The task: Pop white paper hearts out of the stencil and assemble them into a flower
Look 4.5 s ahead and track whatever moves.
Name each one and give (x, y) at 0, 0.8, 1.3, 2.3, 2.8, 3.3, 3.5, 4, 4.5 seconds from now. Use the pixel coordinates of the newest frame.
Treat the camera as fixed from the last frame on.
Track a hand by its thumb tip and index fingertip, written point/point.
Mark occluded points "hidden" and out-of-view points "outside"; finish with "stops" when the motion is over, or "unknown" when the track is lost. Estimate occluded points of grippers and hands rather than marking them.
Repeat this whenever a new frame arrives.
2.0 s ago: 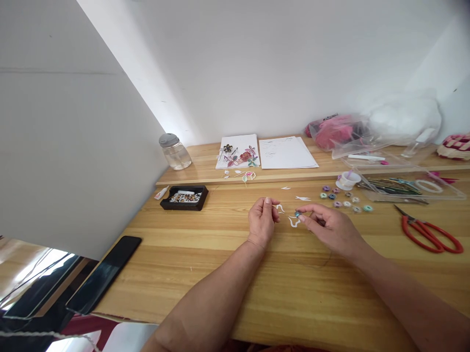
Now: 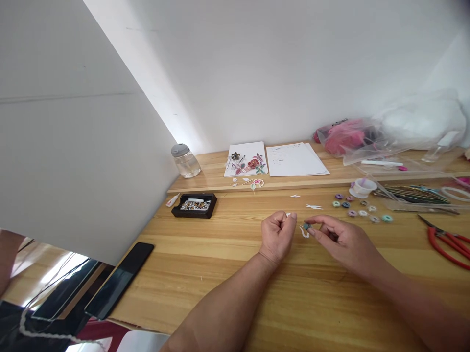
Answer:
teal thread bobbin: (306, 226) (309, 224) (321, 213) (324, 219) (327, 222) stops
right hand: (310, 229)/(306, 225) (312, 227)/(308, 222) (324, 213)/(318, 209) (326, 220)/(324, 218) (327, 224)/(326, 220) (330, 214)/(329, 216) (330, 214)/(329, 218) (320, 234)/(311, 237) (314, 233)/(310, 233)

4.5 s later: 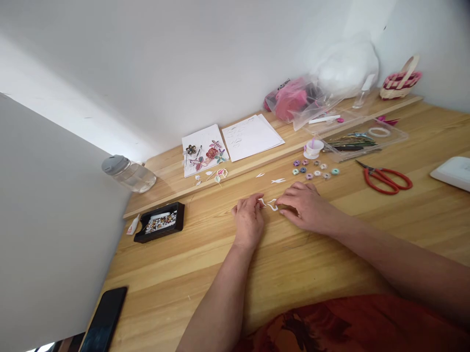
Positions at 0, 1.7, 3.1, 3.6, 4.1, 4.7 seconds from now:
right hand: (281, 209)/(279, 209) (281, 208)/(280, 212) (280, 210)/(280, 214) (292, 187)/(290, 190) (285, 202)/(281, 204) (279, 211)/(277, 212)

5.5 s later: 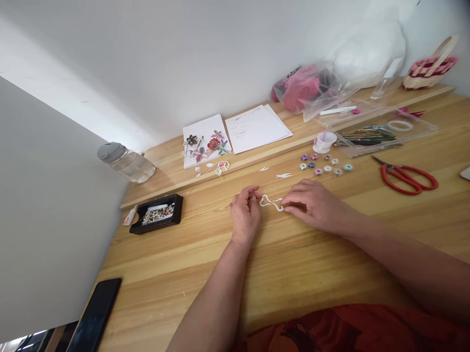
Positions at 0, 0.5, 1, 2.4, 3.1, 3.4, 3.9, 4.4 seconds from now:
left hand: (253, 197)/(258, 188) (255, 200)/(263, 191) stops

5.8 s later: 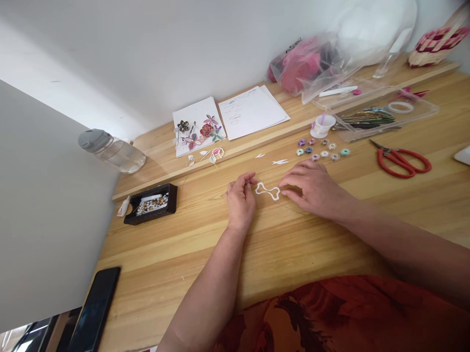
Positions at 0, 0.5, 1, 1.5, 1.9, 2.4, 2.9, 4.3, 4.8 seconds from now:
left hand: (248, 184)/(255, 175) (249, 184)/(256, 175) (258, 189)/(265, 180) (256, 189)/(262, 180) (253, 186)/(260, 180) (255, 190)/(260, 179) (255, 188)/(260, 180) (252, 190)/(257, 185) (252, 189)/(258, 185)
right hand: (284, 189)/(281, 190) (282, 191)/(279, 193) (281, 192)/(281, 193) (281, 190)/(281, 193) (281, 191)/(279, 194) (278, 201)/(275, 202) (279, 200)/(274, 203) (279, 195)/(276, 195) (279, 194)/(277, 198)

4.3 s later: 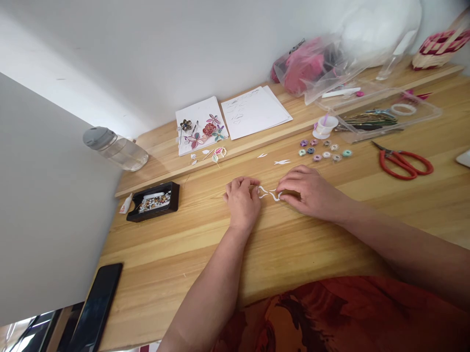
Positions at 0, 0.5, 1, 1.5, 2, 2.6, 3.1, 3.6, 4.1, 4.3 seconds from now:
white stencil sheet with heart cutouts: (254, 111) (254, 111) (254, 111) (254, 111) (254, 111) (254, 111) (252, 111) (250, 107) (256, 99) (238, 119)
left hand: (254, 189)/(259, 184) (254, 188)/(260, 183) (258, 189)/(260, 184) (246, 179)/(253, 178) (245, 177)/(251, 175) (247, 178)/(253, 176) (248, 178)/(254, 176) (247, 178)/(253, 176) (254, 176)/(244, 160) (241, 172)/(239, 160)
right hand: (281, 194)/(278, 194) (281, 193)/(279, 196) (283, 194)/(279, 197) (284, 189)/(280, 193) (282, 106)/(286, 110) (278, 121)/(286, 115) (280, 108)/(281, 112) (272, 101)/(273, 105) (287, 159)/(292, 150) (282, 185)/(284, 172)

